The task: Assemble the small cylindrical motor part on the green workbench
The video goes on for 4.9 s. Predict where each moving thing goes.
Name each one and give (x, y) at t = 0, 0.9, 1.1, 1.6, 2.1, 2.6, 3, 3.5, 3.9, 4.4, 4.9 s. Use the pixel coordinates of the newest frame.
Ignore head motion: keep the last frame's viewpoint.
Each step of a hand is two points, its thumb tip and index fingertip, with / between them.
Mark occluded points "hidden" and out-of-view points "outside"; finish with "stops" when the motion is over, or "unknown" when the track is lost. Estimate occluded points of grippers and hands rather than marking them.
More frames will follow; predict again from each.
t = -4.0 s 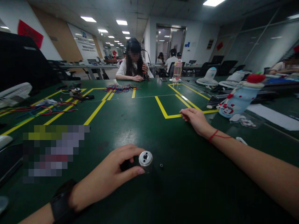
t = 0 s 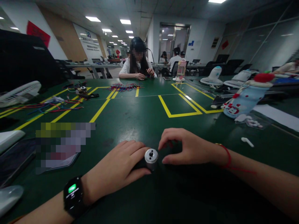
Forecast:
small metal ring: hidden (152, 150) (155, 150) (159, 149) (165, 149) (165, 149) (165, 148) (183, 154) (185, 155) (185, 155) (175, 144)
left hand: (149, 171)/(153, 157) (154, 164)/(156, 153) (157, 164)/(158, 153) (160, 163)/(161, 153) (163, 163)/(165, 154) (161, 162)/(163, 153) (163, 163)/(165, 154) (168, 158)/(171, 151) (169, 159)/(172, 152) (168, 160)/(171, 152) (163, 160)/(166, 153)
right hand: (163, 165)/(159, 153) (155, 149)/(154, 149) (159, 149)/(157, 148) (164, 148)/(163, 147) (188, 112)/(186, 114) (173, 137)/(171, 134) (171, 149)/(168, 147) (188, 156)/(183, 154) (189, 124)/(185, 124) (190, 120)/(188, 122) (179, 147)/(177, 144)

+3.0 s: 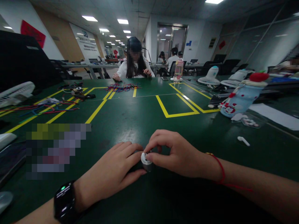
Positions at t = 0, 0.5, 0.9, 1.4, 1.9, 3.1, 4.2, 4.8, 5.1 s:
small metal ring: (146, 154) (168, 158) (170, 160) (170, 160) (159, 149) (166, 159) stops
left hand: (144, 170)/(147, 160) (152, 163)/(156, 156) (152, 165)/(157, 157) (151, 166)/(156, 157) (146, 167)/(150, 159) (148, 166)/(153, 158) (147, 163)/(152, 156) (148, 167)/(153, 158) (146, 165)/(151, 158)
right hand: (148, 157)/(146, 153) (172, 161)/(168, 159) (176, 127)/(173, 126) (178, 122)/(176, 124) (162, 152)/(160, 149) (172, 121)/(171, 124) (169, 160)/(162, 152) (179, 117)/(178, 119) (172, 160)/(166, 152)

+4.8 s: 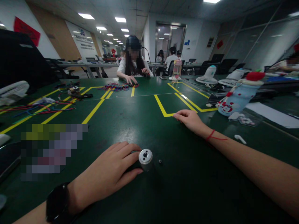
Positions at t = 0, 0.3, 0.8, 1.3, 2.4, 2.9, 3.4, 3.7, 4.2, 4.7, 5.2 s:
small metal ring: (160, 161) (160, 161) (141, 154) (142, 154) (152, 153) (157, 161) (157, 161) (157, 161) (137, 154) (143, 154) (143, 154)
left hand: (139, 168)/(145, 159) (137, 167)/(143, 159) (137, 168)/(141, 160) (135, 169)/(141, 160) (134, 167)/(140, 160) (135, 164)/(141, 156) (135, 171)/(141, 162) (135, 168)/(141, 160) (132, 168)/(137, 162) (136, 168)/(142, 161) (136, 168)/(143, 159)
right hand: (173, 116)/(173, 118) (164, 161)/(159, 152) (141, 159)/(139, 153) (170, 113)/(171, 116) (153, 156)/(150, 153) (160, 130)/(158, 130) (170, 120)/(169, 121) (160, 167)/(155, 158) (137, 158)/(134, 153) (157, 127)/(156, 127) (173, 112)/(173, 116)

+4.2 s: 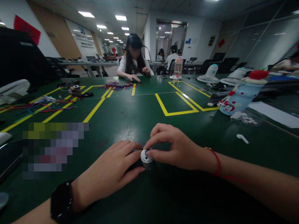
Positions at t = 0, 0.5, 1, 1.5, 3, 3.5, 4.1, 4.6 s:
small metal ring: (146, 151) (152, 152) (152, 152) (152, 152) (152, 152) (160, 157) (150, 151) (150, 151)
left hand: (142, 166)/(145, 159) (146, 166)/(151, 158) (146, 166)/(152, 157) (146, 164)/(152, 157) (142, 167)/(148, 159) (142, 164)/(148, 157) (143, 164)/(148, 156) (144, 167)/(150, 158)
right hand: (149, 155)/(146, 151) (168, 123)/(165, 123) (181, 109)/(180, 113) (169, 125)/(169, 123) (180, 111)/(179, 114) (163, 160)/(161, 155) (161, 129)/(159, 128) (181, 109)/(180, 113)

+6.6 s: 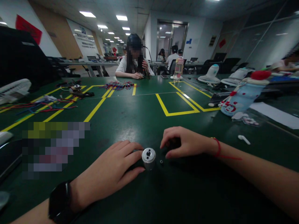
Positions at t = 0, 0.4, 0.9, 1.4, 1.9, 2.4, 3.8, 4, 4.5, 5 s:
small metal ring: (161, 161) (152, 146) (151, 152) (151, 152) (148, 150) (158, 157) (156, 152) (151, 147) (147, 152) (147, 152)
left hand: (141, 167)/(147, 159) (143, 165)/(148, 158) (147, 164)/(153, 157) (143, 166)/(149, 158) (143, 164)/(148, 157) (141, 162)/(147, 155) (138, 165)/(144, 158) stops
right hand: (167, 157)/(163, 149) (155, 149)/(154, 144) (171, 121)/(170, 123) (174, 115)/(173, 117) (151, 151)/(149, 147) (161, 159)/(159, 156) (158, 156)/(157, 152) (154, 150)/(154, 146) (164, 123)/(165, 125) (169, 118)/(169, 120)

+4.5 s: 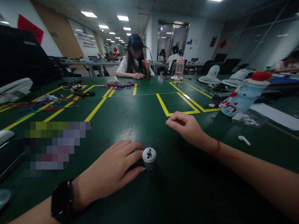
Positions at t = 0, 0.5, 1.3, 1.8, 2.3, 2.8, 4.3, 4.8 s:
small metal ring: (149, 152) (149, 152) (163, 158) (163, 163) (163, 163) (156, 142) (150, 153) (151, 144)
right hand: (167, 124)/(168, 125) (172, 119)/(171, 121) (167, 161)/(164, 158) (170, 137)/(167, 135) (170, 139)/(168, 136) (158, 147)/(157, 143) (169, 122)/(169, 123) (153, 148)/(152, 145)

